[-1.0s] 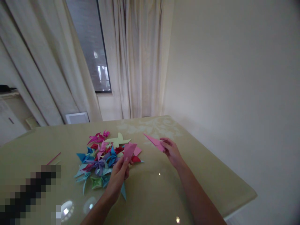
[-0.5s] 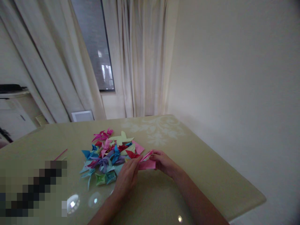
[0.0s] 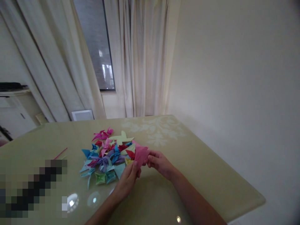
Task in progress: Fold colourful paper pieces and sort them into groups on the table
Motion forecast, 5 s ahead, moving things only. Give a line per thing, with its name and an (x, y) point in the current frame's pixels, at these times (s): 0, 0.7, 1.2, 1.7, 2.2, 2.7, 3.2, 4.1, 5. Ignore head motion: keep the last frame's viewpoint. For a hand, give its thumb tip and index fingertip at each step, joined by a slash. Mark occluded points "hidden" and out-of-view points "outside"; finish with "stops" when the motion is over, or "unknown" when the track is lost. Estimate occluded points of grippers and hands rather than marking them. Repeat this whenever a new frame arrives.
pink folded paper triangle: (141, 156) (160, 143) (158, 144) (158, 145) (150, 155) (139, 165) (138, 159) (159, 139) (160, 141)
light blue folded paper triangle: (120, 170) (124, 181) (143, 185) (149, 182) (138, 163) (137, 160) hidden hidden hidden
yellow origami flower: (128, 161) (128, 161) (128, 161) (128, 161) hidden hidden hidden (136, 159) (139, 166)
left hand: (137, 161)/(140, 173) (121, 164)/(125, 166) (137, 184)/(146, 175) (142, 177)/(143, 180) (140, 165)/(133, 148) (138, 160)/(141, 161) (139, 162)/(142, 170) (140, 169)/(147, 162) (136, 169)/(141, 164)
right hand: (148, 157)/(144, 157) (163, 140)/(165, 144) (163, 141)/(164, 143) (162, 141)/(163, 144) (153, 147)/(156, 151) (145, 159)/(147, 160) (144, 155)/(146, 159) (168, 138)/(169, 140) (167, 139)/(169, 141)

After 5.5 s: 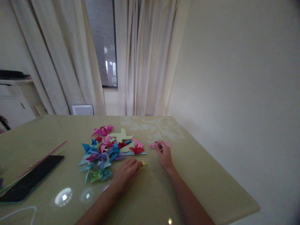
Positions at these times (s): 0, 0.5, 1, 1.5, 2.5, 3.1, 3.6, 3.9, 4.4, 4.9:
pink folded paper triangle: (158, 144) (158, 143) (158, 143) (158, 143) (158, 143) (154, 164) (163, 173) stops
pink folded paper triangle: hidden hidden hidden hidden (156, 143) (156, 168) (158, 181) stops
light blue folded paper triangle: hidden hidden hidden hidden (159, 145) (159, 170) (167, 183) stops
red origami flower: (137, 150) (140, 145) (164, 144) (159, 148) hidden (157, 156) (159, 145) (163, 145) (161, 145) (159, 143)
right hand: (155, 144)/(154, 143) (143, 151)/(142, 144) (165, 141)/(167, 139) (160, 145)/(159, 141) unknown

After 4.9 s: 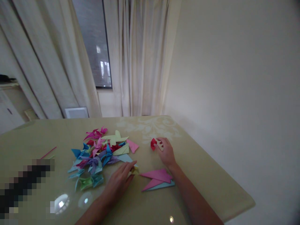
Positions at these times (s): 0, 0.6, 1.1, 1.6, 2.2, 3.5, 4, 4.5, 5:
pink folded paper triangle: (158, 175) (161, 175) (162, 180) (156, 182) (156, 182) hidden hidden hidden hidden
yellow origami flower: (135, 170) (152, 152) (153, 157) (151, 154) hidden (149, 155) hidden hidden hidden
light blue folded paper triangle: (125, 158) (125, 158) (125, 158) (128, 166) (136, 162) (157, 182) stops
pink folded paper triangle: (133, 146) (133, 146) (133, 146) (133, 146) (133, 146) (136, 154) (146, 156) (152, 161) (153, 175)
pale green folded paper triangle: (122, 150) (122, 150) (122, 150) (122, 150) (122, 150) (122, 150) (122, 150) (126, 150) (128, 154)
left hand: (132, 171)/(137, 162) (151, 184)/(154, 171) (151, 183)/(158, 173) (133, 170)/(139, 169) (128, 156)/(125, 153) (134, 162)/(136, 163) (140, 169)/(145, 165) (123, 156)/(124, 149) (119, 157)/(122, 150)
right hand: (154, 145)/(154, 141) (154, 151)/(154, 151) (156, 160)/(154, 155) (154, 156)/(153, 154) (148, 154)/(145, 154) (147, 157)/(150, 156) (146, 160)/(144, 148) (151, 155)/(149, 142) (150, 170)/(150, 171)

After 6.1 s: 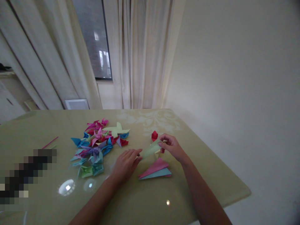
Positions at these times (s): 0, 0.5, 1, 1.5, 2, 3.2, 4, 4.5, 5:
yellow origami flower: (158, 154) (157, 151) (155, 147) (157, 144) stops
light blue folded paper triangle: (160, 173) (160, 173) (165, 178) hidden hidden hidden hidden hidden hidden
pale green folded paper triangle: (152, 149) (160, 165) (162, 171) (163, 176) stops
lilac origami flower: (112, 156) (112, 156) (112, 156) (126, 155) (140, 154) (168, 133) (167, 135) stops
red origami flower: (124, 142) (124, 142) (124, 142) (124, 142) (124, 142) (126, 143) (142, 152) (158, 141) hidden
blue origami flower: (124, 136) (124, 136) (124, 136) (124, 136) (124, 136) (124, 136) (124, 136) (125, 136) (147, 138)
lilac folded paper triangle: (119, 142) (119, 142) (119, 142) (119, 142) (119, 142) (119, 142) (119, 142) (127, 144) (133, 146)
left hand: (141, 157)/(142, 151) (151, 174)/(151, 166) (153, 180)/(155, 170) (129, 156)/(128, 155) (141, 154)/(140, 145) (126, 150)/(125, 148) (140, 156)/(141, 157) (129, 150)/(129, 144) (129, 154)/(131, 152)
right hand: (158, 144)/(160, 143) (158, 151)/(161, 151) (157, 147)/(157, 147) (158, 143)/(159, 143) (158, 137)/(157, 138) (170, 132)/(170, 132) (147, 149)/(148, 146) (160, 141)/(160, 142) (157, 145)/(156, 142)

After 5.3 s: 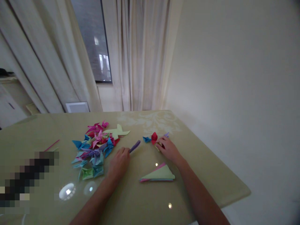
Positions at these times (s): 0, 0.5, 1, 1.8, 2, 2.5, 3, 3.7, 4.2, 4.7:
red origami flower: hidden hidden (163, 148) (163, 148) (163, 148) (163, 145) (163, 142) (157, 154) stops
blue origami flower: (147, 139) (147, 139) (147, 139) (147, 139) (147, 139) (145, 139) (146, 155) stops
lilac folded paper triangle: (135, 147) (159, 173) (157, 175) stops
blue origami flower: (108, 147) (108, 147) (117, 148) (163, 132) (175, 132) (168, 134) stops
magenta origami flower: hidden hidden hidden hidden hidden hidden (123, 147) (134, 150) (155, 137) (161, 144)
red folded paper triangle: hidden hidden hidden hidden hidden (114, 141) (114, 141) (114, 141) (120, 145) (125, 149)
left hand: (128, 154)/(131, 154) (148, 166)/(151, 167) (117, 146)/(119, 145) (118, 147)/(119, 139) (114, 147)/(115, 142) (122, 148)/(125, 146) (123, 149)/(126, 147) (132, 148)/(133, 148) (126, 149)/(126, 143) (127, 153)/(125, 146)
right hand: (157, 145)/(155, 144) (159, 142)/(157, 143) (159, 140)/(158, 141) (164, 135)/(165, 136) (175, 132)/(177, 134) (148, 144)/(147, 136) (165, 138)/(160, 139) (153, 144)/(151, 144) (158, 138)/(159, 140) (164, 146)/(164, 145)

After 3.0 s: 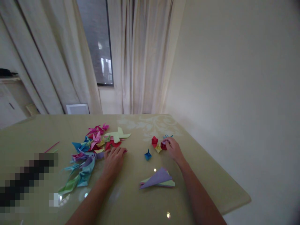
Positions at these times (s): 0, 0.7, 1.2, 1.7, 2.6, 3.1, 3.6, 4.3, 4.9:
red origami flower: (163, 146) (158, 158) stops
magenta origami flower: (123, 151) (135, 154) (155, 141) (162, 148) stops
red folded paper triangle: (114, 144) (114, 144) (120, 148) (126, 152) (149, 153) (158, 172) stops
red origami flower: hidden (109, 146) (109, 146) (109, 146) (109, 146) (112, 145) (147, 158) (167, 150) (163, 153)
yellow origami flower: (99, 151) (99, 151) (99, 151) (99, 151) (99, 151) (99, 151) (99, 151) (123, 153) (143, 155)
left hand: (123, 152)/(126, 150) (133, 151)/(134, 151) (126, 152)/(126, 146) (127, 156)/(125, 149) (142, 162)/(143, 153) (114, 151)/(114, 147) (140, 168)/(150, 163) (108, 151)/(111, 148) (135, 161)/(142, 155)
right hand: (165, 142)/(161, 143) (154, 148)/(151, 147) (159, 142)/(160, 143) (164, 150)/(164, 149) (151, 149)/(151, 147) (155, 168)/(155, 168) (147, 159)/(145, 155) (169, 143)/(167, 144) (164, 145)/(167, 146)

